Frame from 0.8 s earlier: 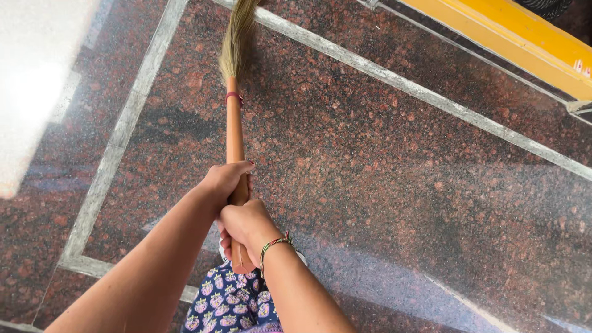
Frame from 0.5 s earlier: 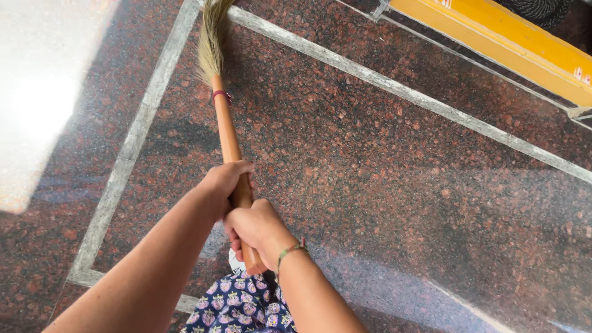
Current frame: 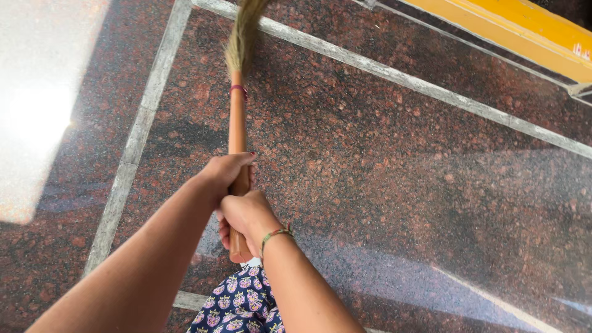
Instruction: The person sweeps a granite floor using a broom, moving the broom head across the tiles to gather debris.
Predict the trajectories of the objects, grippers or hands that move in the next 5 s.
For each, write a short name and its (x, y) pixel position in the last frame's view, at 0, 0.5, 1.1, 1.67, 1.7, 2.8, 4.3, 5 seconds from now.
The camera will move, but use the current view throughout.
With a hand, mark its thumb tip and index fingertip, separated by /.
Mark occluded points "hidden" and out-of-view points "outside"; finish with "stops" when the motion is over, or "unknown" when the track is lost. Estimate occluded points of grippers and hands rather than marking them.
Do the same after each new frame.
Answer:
grass broom with orange handle: (238, 122) (242, 126) (254, 160) (281, 187) (280, 190) (258, 197) (212, 213) (197, 209)
left hand: (255, 156)/(251, 167) (263, 163)/(258, 171) (265, 191)/(260, 200) (287, 212)/(281, 222) (285, 215)/(280, 224) (262, 225)/(258, 232) (221, 246)/(215, 257) (218, 240)/(213, 249)
right hand: (221, 212)/(224, 218) (246, 225)/(247, 229) (242, 251)/(243, 258) (267, 287)/(269, 293) (265, 289)/(267, 296) (239, 295)/(238, 302) (169, 327)/outside (183, 327)/outside

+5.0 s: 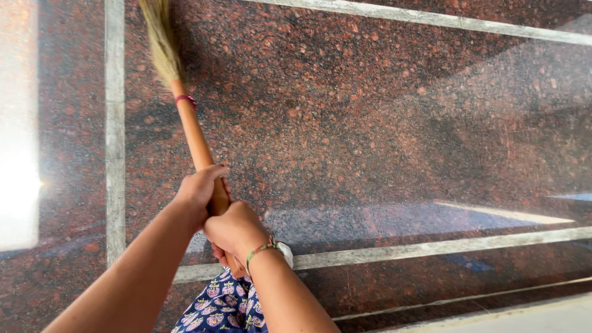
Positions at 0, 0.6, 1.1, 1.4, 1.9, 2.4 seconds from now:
grass broom with orange handle: (194, 134) (228, 155) (235, 145) (219, 153) (211, 133) (201, 144)
left hand: (224, 167)/(222, 176) (249, 188)/(245, 199) (262, 186)/(257, 193) (240, 187)/(236, 200) (238, 180)/(233, 189) (222, 178)/(217, 191)
right hand: (217, 233)/(215, 238) (222, 252)/(227, 257) (241, 251)/(242, 255) (208, 250)/(211, 256) (208, 243)/(209, 247) (185, 239)/(188, 246)

